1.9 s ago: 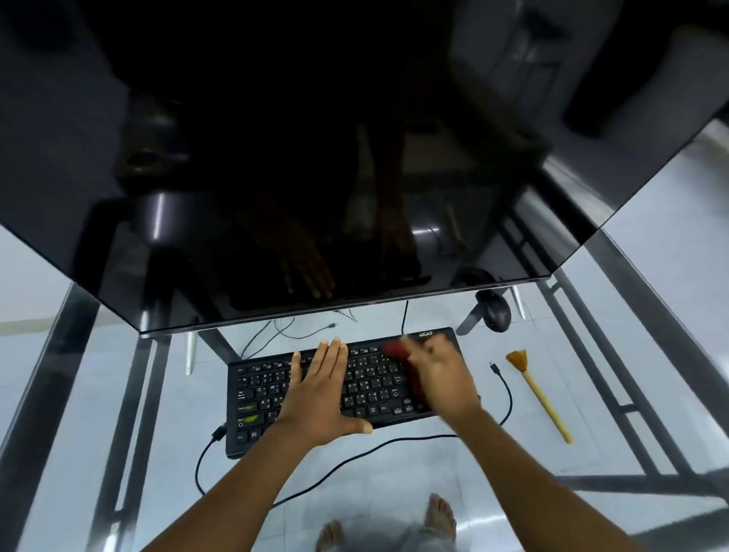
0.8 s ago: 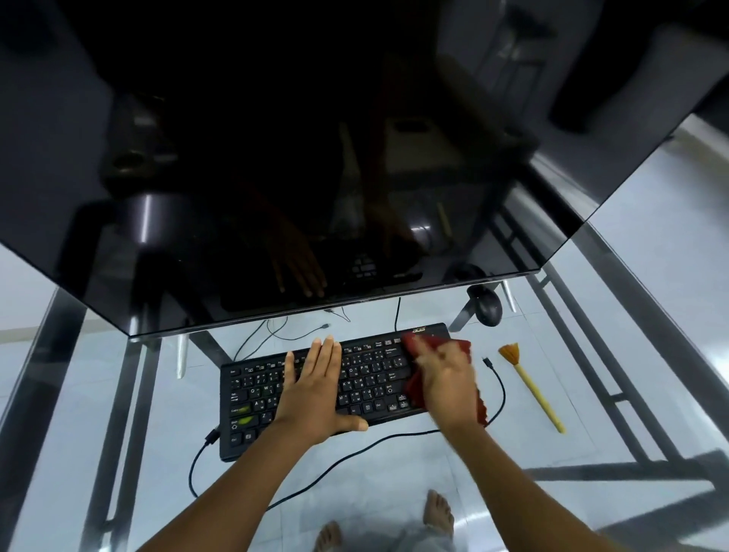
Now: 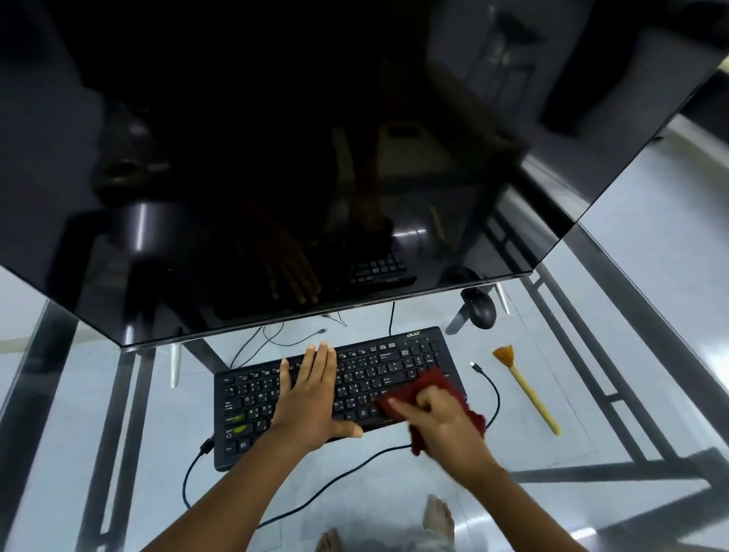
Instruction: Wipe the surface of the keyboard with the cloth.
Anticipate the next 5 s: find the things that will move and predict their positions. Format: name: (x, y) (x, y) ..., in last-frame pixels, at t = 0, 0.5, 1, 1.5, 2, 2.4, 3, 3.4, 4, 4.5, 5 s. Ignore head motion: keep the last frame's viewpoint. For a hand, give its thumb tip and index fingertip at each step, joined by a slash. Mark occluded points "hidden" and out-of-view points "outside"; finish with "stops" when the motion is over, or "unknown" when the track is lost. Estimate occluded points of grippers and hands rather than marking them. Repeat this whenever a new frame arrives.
dark red cloth: (428, 405) (441, 387) (433, 362) (394, 372) (421, 370) (405, 381) (440, 388) (412, 375) (390, 376) (426, 381) (404, 394)
right hand: (395, 428)/(406, 417) (405, 377)/(408, 371) (417, 332)/(422, 333) (377, 366)/(374, 352) (401, 358)/(394, 332) (386, 388)/(371, 360) (398, 382)/(403, 368) (387, 372)/(380, 352) (370, 375)/(360, 351) (409, 382)/(403, 354) (388, 402)/(379, 378)

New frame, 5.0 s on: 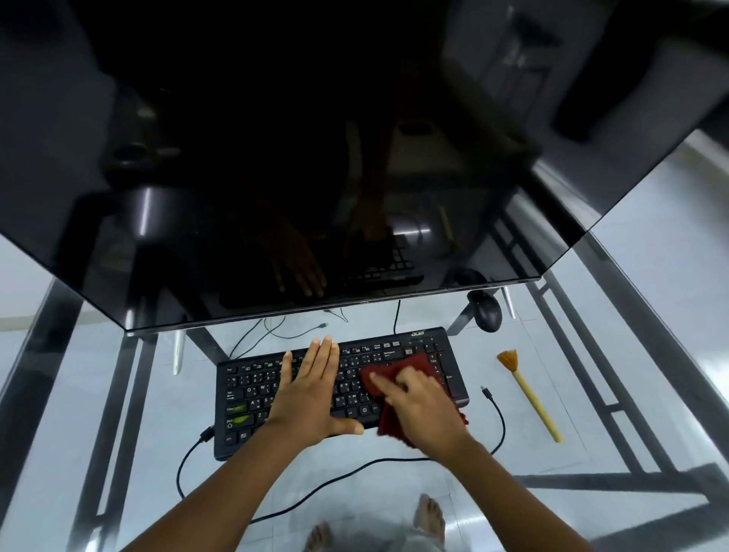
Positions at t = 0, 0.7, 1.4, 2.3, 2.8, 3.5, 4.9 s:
dark red cloth: (407, 393) (343, 397) (370, 393) (327, 402) (329, 366) (267, 407) (303, 372)
left hand: (367, 425)/(330, 338) (253, 451)/(211, 356) (253, 452)/(213, 359) (253, 454)/(213, 360) (255, 449)/(212, 361) (252, 452)/(206, 362) (251, 452)/(203, 362)
right hand: (390, 399)/(382, 375) (322, 407)/(315, 395) (360, 402)/(338, 386) (314, 425)/(287, 398) (318, 351)/(309, 325) (262, 439)/(218, 429) (281, 368)/(270, 349)

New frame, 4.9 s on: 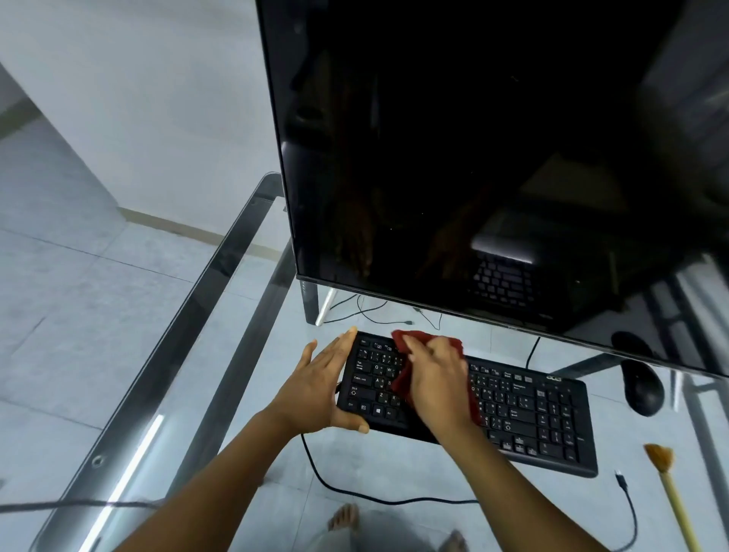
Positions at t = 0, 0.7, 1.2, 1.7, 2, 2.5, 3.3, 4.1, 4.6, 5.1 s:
dark red cloth: (432, 373) (401, 371) (396, 410) (390, 380) (381, 386) (446, 383) (382, 389) (443, 402) (412, 420) (399, 383)
left hand: (375, 428)/(353, 328) (372, 429)/(352, 326) (352, 436)/(355, 327) (358, 437)/(356, 327) stops
right hand: (412, 361)/(405, 338) (392, 367)/(375, 340) (380, 446)/(346, 410) (369, 385)/(357, 364) (366, 407)/(339, 385) (428, 378)/(423, 340) (356, 414)/(337, 387) (420, 412)/(405, 380) (401, 450)/(381, 405) (379, 390)/(369, 358)

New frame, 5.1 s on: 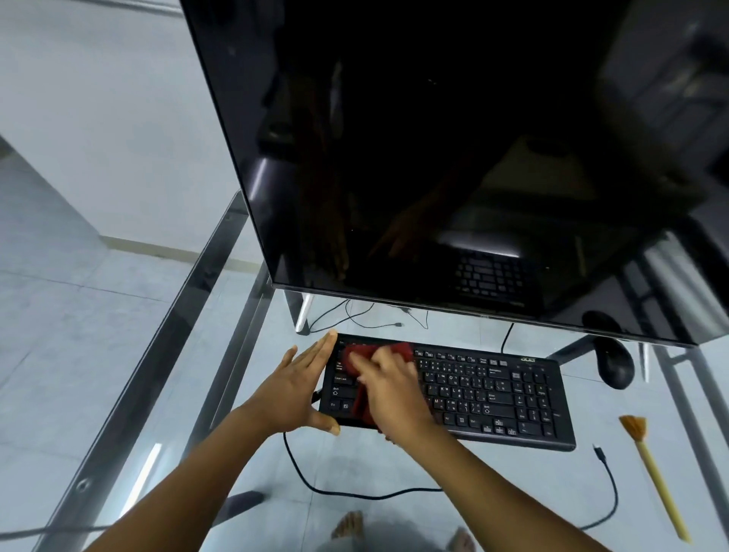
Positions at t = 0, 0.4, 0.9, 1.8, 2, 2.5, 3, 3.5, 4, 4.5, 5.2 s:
dark red cloth: (379, 379) (364, 377) (386, 360) (368, 410) (417, 416) (432, 373) (387, 378) (489, 392) (494, 386) (541, 387) (560, 428)
left hand: (345, 432)/(332, 329) (345, 431)/(330, 329) (347, 430)/(331, 328) (343, 435)/(332, 329) (345, 432)/(333, 329) (344, 433)/(334, 331) (353, 425)/(335, 332) (437, 411)/(444, 354) (456, 417)/(440, 360) (461, 417)/(445, 357) (462, 418)/(444, 357)
right hand: (361, 388)/(348, 358) (343, 385)/(326, 366) (371, 359)/(365, 328) (348, 427)/(323, 407) (407, 429)/(382, 409) (420, 348)/(415, 330) (369, 382)/(359, 346) (478, 376)/(477, 352) (477, 380)/(476, 356) (547, 371)/(552, 355) (545, 418)/(551, 390)

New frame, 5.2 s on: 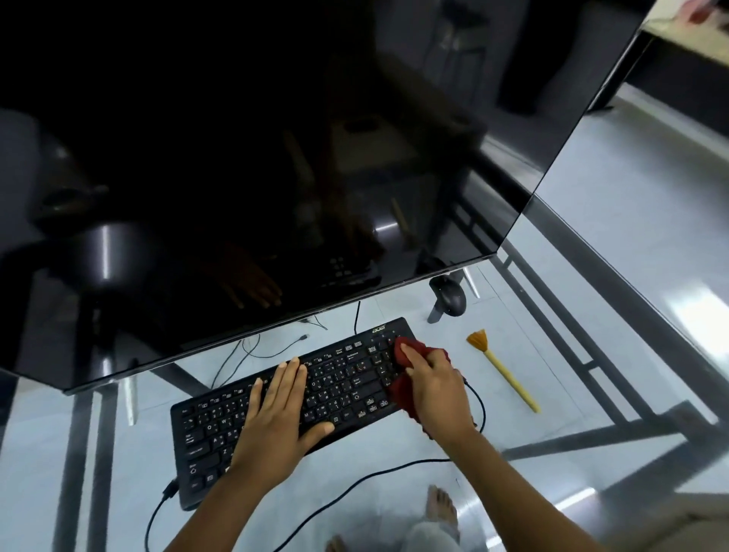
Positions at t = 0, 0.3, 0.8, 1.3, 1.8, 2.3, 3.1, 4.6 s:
dark red cloth: (420, 377) (416, 373) (373, 369) (395, 377) (399, 410) (389, 352) (333, 411) (226, 432)
left hand: (331, 420)/(301, 367) (332, 420)/(302, 369) (331, 421)/(301, 368) (331, 421)/(301, 365) (331, 421)/(301, 368) (331, 421)/(300, 366) (237, 469)/(179, 403) (223, 499)/(157, 407)
right hand: (406, 375)/(403, 347) (409, 360)/(402, 338) (357, 378)/(342, 351) (376, 371)/(367, 351) (384, 420)/(375, 407) (375, 341)/(367, 322) (328, 439)/(307, 418) (203, 466)/(176, 448)

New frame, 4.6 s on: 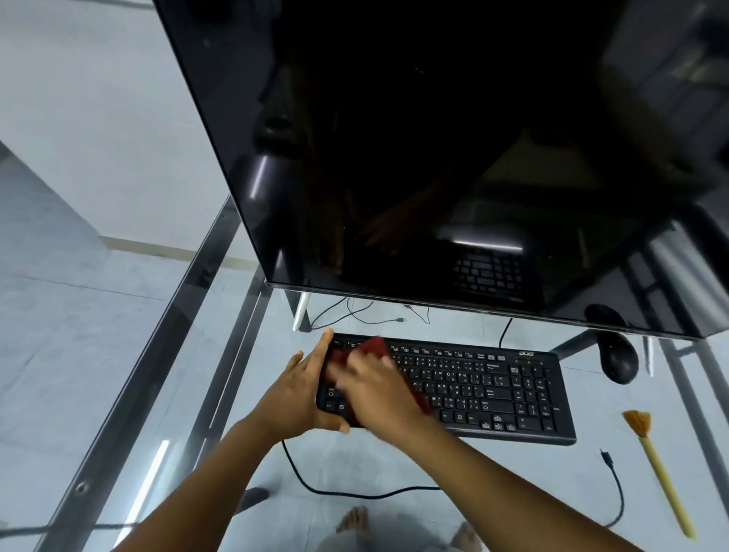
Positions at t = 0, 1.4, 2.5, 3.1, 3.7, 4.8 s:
dark red cloth: (368, 376) (372, 371) (414, 381) (527, 380) (541, 391) (497, 389)
left hand: (356, 430)/(328, 327) (350, 437)/(331, 330) (389, 405)/(369, 331) (451, 407)/(439, 363) stops
right hand: (342, 393)/(328, 367) (354, 377)/(342, 349) (402, 394)/(392, 362) (514, 374)/(516, 343) (539, 377)/(540, 351) (484, 386)/(483, 355)

